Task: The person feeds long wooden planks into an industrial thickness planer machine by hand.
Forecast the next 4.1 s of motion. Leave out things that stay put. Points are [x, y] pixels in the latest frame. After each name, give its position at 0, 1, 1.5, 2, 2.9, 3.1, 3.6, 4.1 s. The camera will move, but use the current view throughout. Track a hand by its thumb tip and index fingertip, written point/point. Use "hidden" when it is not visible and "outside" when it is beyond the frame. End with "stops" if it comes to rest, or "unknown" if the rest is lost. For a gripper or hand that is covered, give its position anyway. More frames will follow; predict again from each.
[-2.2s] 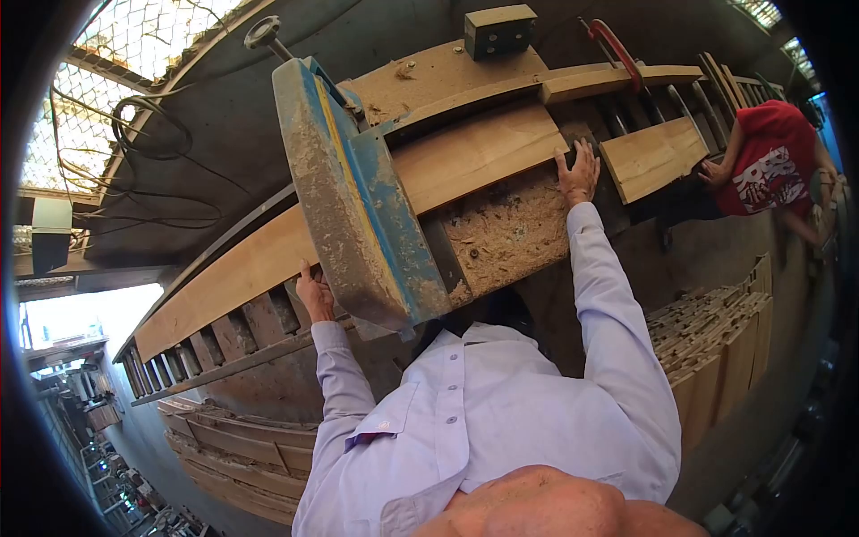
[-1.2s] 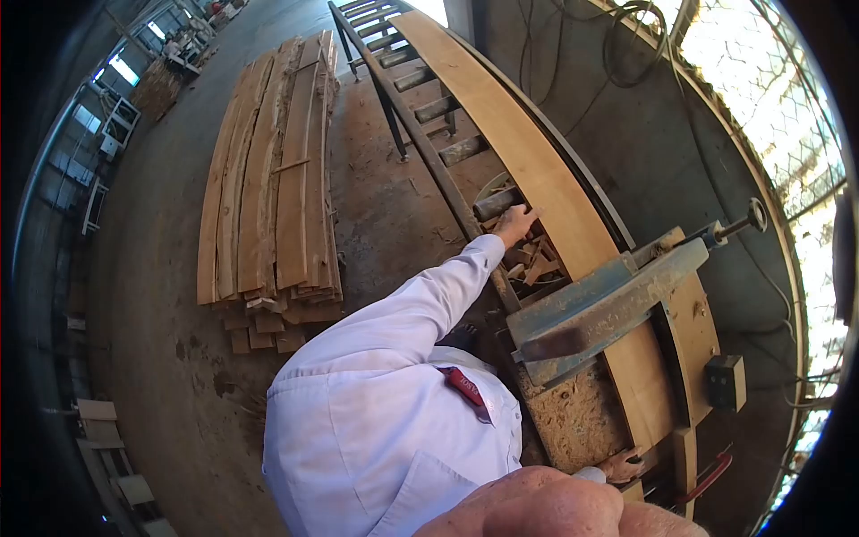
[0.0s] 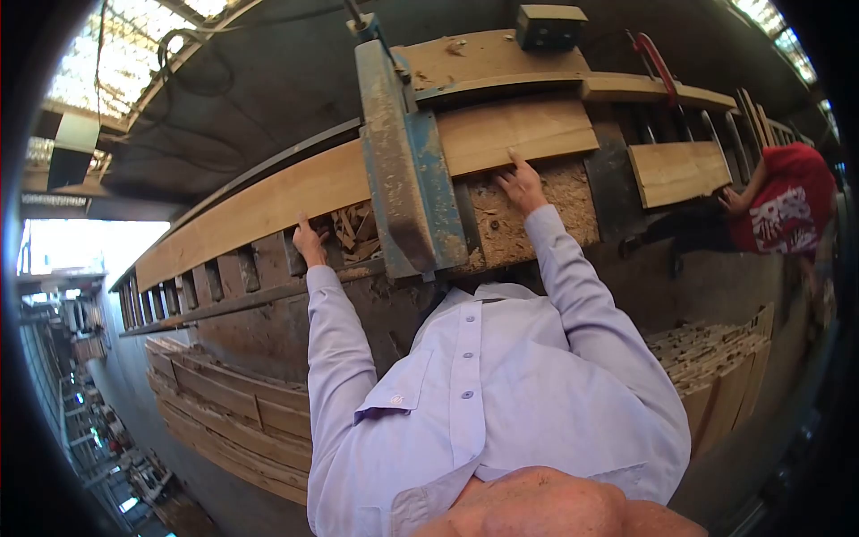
long wooden plank: [329, 183] [283, 198] [250, 218] [295, 193] [321, 179] [321, 176] [309, 185] [322, 182]
left hand: [299, 211]/[311, 217] [306, 212]/[318, 220] [283, 221]/[292, 220] [343, 213]/[352, 216] [332, 192]/[346, 204] [347, 186]/[359, 198] [288, 216]/[302, 218] [291, 216]/[303, 219]
right hand: [512, 150]/[508, 153] [697, 186]/[692, 180] [585, 183]/[600, 167] [584, 178]/[600, 161] [579, 138]/[604, 130] stops

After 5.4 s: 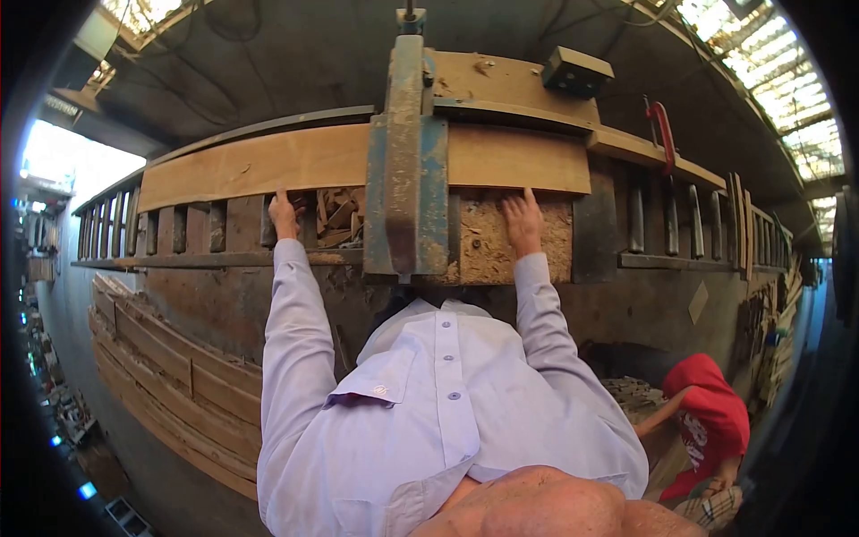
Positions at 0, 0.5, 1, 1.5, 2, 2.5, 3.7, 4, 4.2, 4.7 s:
long wooden plank: [336, 157] [272, 165] [249, 168] [264, 163] [314, 156] [451, 152] [362, 154] [360, 153] [355, 155] [352, 154]
short cut wooden board: hidden [523, 192] [640, 228] [659, 239] stops
left hand: [279, 184]/[289, 190] [278, 184]/[289, 191] [277, 184]/[288, 190] [285, 181]/[293, 180] [288, 184]/[297, 187] [311, 183]/[326, 184] [288, 182]/[296, 189] stops
right hand: [530, 190]/[524, 190] [535, 215]/[531, 213] [648, 249]/[652, 242] [578, 219]/[598, 211] [582, 211]/[604, 208] [570, 190]/[599, 185] stops

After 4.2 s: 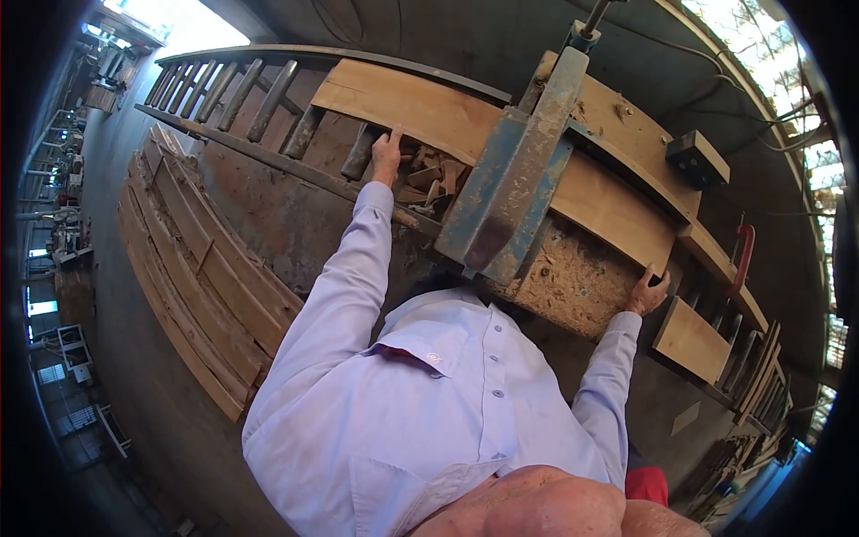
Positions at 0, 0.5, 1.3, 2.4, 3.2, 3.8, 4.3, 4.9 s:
long wooden plank: [476, 134] [474, 132] [474, 133] [423, 112] [466, 148] [563, 186] [564, 184] [606, 222]
left hand: [399, 125]/[404, 135] [400, 125]/[404, 136] [403, 125]/[407, 136] [404, 140]/[405, 128] [400, 152]/[396, 156] [392, 149]/[382, 141] [405, 152]/[397, 144] [459, 191]/[463, 187]
right hand: [653, 264]/[669, 271] [652, 266]/[667, 273] [607, 229]/[601, 229] [691, 372]/[689, 371] [589, 244]/[611, 241] [596, 255]/[616, 251] [603, 251]/[624, 245] [652, 290]/[668, 295]

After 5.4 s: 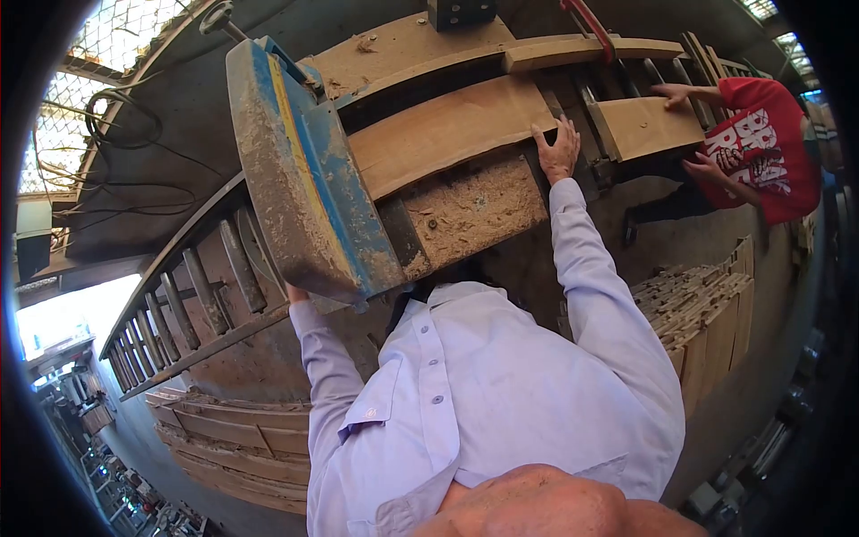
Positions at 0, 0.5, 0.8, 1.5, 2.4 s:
left hand: [295, 265]/[296, 258] [269, 341]/[274, 339] [355, 340]/[359, 345] [367, 327]/[368, 330] [379, 341]/[383, 345]

